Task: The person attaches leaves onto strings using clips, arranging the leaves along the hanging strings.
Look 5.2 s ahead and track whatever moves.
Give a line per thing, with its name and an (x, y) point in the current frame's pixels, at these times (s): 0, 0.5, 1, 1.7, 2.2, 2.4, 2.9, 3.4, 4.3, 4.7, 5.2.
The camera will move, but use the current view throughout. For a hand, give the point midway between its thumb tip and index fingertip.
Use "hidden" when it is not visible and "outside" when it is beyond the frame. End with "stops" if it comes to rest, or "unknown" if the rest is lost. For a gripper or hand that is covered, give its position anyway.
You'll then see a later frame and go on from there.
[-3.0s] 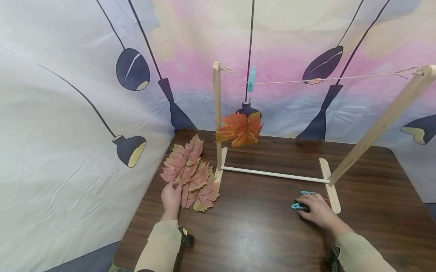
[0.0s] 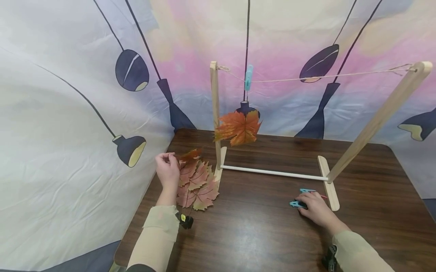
orange maple leaf: (189, 156) (191, 154) (195, 157) (201, 164) (218, 163) (222, 163) (233, 163) (238, 163) (257, 154) (261, 149) (265, 139)
light blue clothespin: (298, 204) (298, 204) (297, 204) (299, 191) (303, 173) (304, 172) (315, 158) (320, 153) (320, 127) (320, 113) (313, 91)
left hand: (163, 155) (170, 155) (171, 141) (192, 138) (210, 137) (213, 137) (225, 136) (232, 134) (259, 120) (266, 111) (271, 99)
right hand: (293, 205) (293, 205) (293, 204) (296, 192) (301, 175) (301, 172) (313, 157) (318, 145) (320, 112) (319, 97) (312, 73)

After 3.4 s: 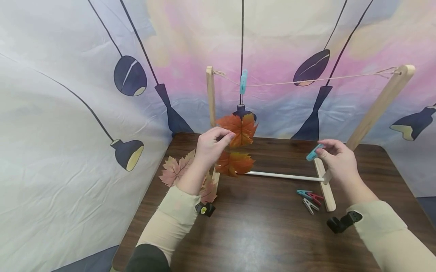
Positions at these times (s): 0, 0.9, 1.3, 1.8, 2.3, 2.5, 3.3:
orange maple leaf: (235, 164) (253, 155) (257, 150) (260, 140) (265, 136) stops
light blue clothespin: (314, 153) (313, 128) (312, 115) (304, 94) (297, 75) (291, 75) (277, 76)
left hand: (228, 136) (254, 122) (261, 113) (265, 102) (270, 97) (271, 95) (270, 91)
right hand: (312, 145) (312, 114) (311, 100) (303, 77) (295, 57) (287, 57) (272, 58)

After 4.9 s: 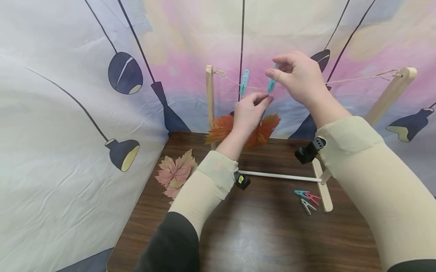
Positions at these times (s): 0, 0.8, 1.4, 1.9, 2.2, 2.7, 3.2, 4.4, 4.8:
left hand: (267, 95) (263, 104) (259, 118) (254, 127) (250, 132) (243, 141) (227, 153) (209, 164) (198, 168)
right hand: (265, 64) (283, 69) (277, 95) (279, 114) (284, 123) (289, 141) (293, 159) (296, 176) (297, 181)

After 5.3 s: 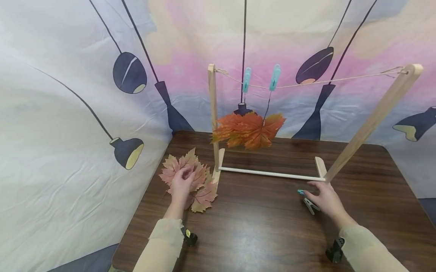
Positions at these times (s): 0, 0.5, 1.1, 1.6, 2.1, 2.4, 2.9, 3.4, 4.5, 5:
orange maple leaf: (177, 165) (177, 165) (177, 165) (177, 165) (177, 165) (177, 169) (175, 165) (174, 165) (200, 158) (197, 151)
left hand: (188, 171) (173, 178) (160, 190) (157, 195) (158, 197) (154, 196) (156, 190) (152, 180) (179, 159) (174, 152)
right hand: (302, 188) (303, 192) (300, 196) (299, 197) (301, 197) (302, 197) stops

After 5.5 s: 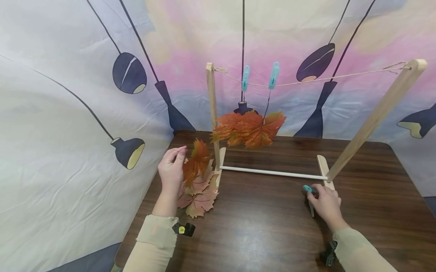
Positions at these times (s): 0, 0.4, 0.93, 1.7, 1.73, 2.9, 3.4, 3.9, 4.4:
orange maple leaf: (196, 162) (202, 165) (226, 171) (233, 173) (234, 173) (261, 158) (277, 149) (285, 141) (293, 137)
light blue clothespin: (309, 189) (317, 180) (319, 177) (333, 171) (333, 173) (348, 148) (352, 125) (346, 100) (333, 78)
left hand: (179, 148) (190, 150) (206, 156) (231, 150) (233, 150) (268, 132) (288, 120) (295, 113) (302, 104)
right hand: (307, 191) (314, 181) (317, 177) (330, 156) (331, 154) (342, 127) (348, 103) (344, 76) (332, 49)

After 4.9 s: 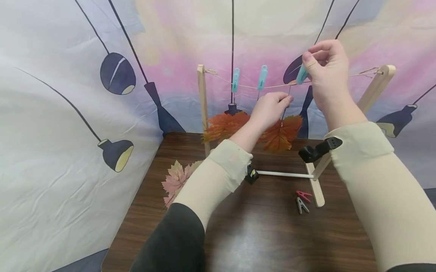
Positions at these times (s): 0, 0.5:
light blue clothespin: (302, 74) (293, 77)
right hand: (302, 50) (293, 56)

